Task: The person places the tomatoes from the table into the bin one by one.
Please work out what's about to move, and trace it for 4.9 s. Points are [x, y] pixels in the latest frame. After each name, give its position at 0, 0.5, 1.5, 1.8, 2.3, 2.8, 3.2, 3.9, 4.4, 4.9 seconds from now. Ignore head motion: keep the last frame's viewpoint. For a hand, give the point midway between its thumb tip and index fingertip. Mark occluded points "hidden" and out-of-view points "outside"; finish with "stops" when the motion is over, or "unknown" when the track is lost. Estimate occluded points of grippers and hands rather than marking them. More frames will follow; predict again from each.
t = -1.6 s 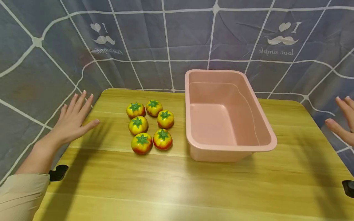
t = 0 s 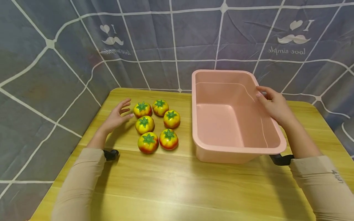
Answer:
yellow-red toy tomato: [143, 110] [143, 110] [142, 110] [141, 110] [139, 108] [140, 103] [146, 99] [161, 90] [174, 84] [196, 80]
left hand: [129, 106] [134, 109] [136, 108] [135, 108] [133, 106] [135, 101] [141, 98] [156, 90] [169, 82] [190, 79]

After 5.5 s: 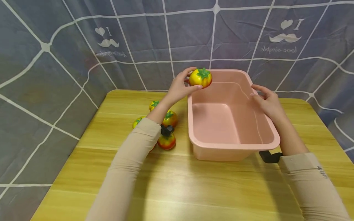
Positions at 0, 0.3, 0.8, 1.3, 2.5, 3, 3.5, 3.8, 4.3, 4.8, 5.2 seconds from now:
yellow-red toy tomato: [201, 79] [221, 111] stops
yellow-red toy tomato: [138, 122] [138, 122] [138, 122] [138, 122] [142, 126] [142, 126] [140, 122] [138, 117] [145, 106] [161, 98] [171, 89]
left hand: [197, 78] [196, 81] [182, 85] [148, 99] [138, 122] [139, 121] [136, 118] [134, 112] [141, 102] [158, 93] [168, 83]

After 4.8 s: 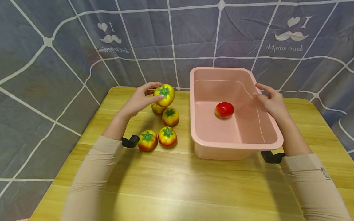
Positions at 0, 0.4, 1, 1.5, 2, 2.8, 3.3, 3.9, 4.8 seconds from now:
yellow-red toy tomato: [164, 95] [174, 86] [190, 85] [198, 85] [210, 115] stops
left hand: [161, 90] [171, 81] [186, 78] [197, 79] [200, 86] [173, 99] [150, 114] [143, 132] [145, 136]

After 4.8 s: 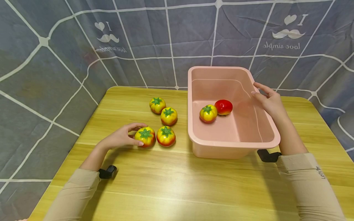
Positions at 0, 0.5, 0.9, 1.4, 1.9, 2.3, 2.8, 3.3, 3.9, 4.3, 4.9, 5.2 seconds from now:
yellow-red toy tomato: [145, 137] [145, 131] [148, 126] [150, 117] [157, 108] [164, 101] [173, 98] [183, 97] [198, 98] [199, 98] [203, 129] [203, 129]
left hand: [143, 135] [143, 128] [145, 123] [148, 114] [156, 105] [163, 98] [171, 94] [180, 92] [196, 94] [199, 95] [198, 97] [191, 101]

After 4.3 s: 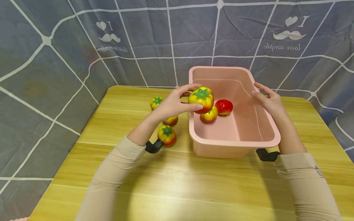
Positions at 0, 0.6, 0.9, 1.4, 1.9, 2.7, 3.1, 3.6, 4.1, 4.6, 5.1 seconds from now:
yellow-red toy tomato: [201, 100] [205, 129] stops
yellow-red toy tomato: [167, 136] [167, 136] [167, 136] [167, 136] [167, 136] [167, 136] [168, 135] [169, 135] [170, 126] [172, 108] [186, 97]
left hand: [200, 95] [199, 98] [192, 101] [170, 111] [158, 126] [164, 133] [165, 133] [167, 133] [168, 124] [168, 105] [182, 92]

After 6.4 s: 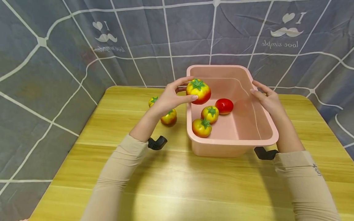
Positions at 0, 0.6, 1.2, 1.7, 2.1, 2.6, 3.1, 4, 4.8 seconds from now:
yellow-red toy tomato: [199, 92] [229, 117] stops
yellow-red toy tomato: [169, 117] [169, 117] [169, 117] [169, 117] [170, 114] [173, 113] [174, 113] [174, 110] [177, 86]
left hand: [194, 87] [177, 91] [162, 108] [162, 111] [164, 113] [167, 113] [170, 114] [170, 110] [168, 89]

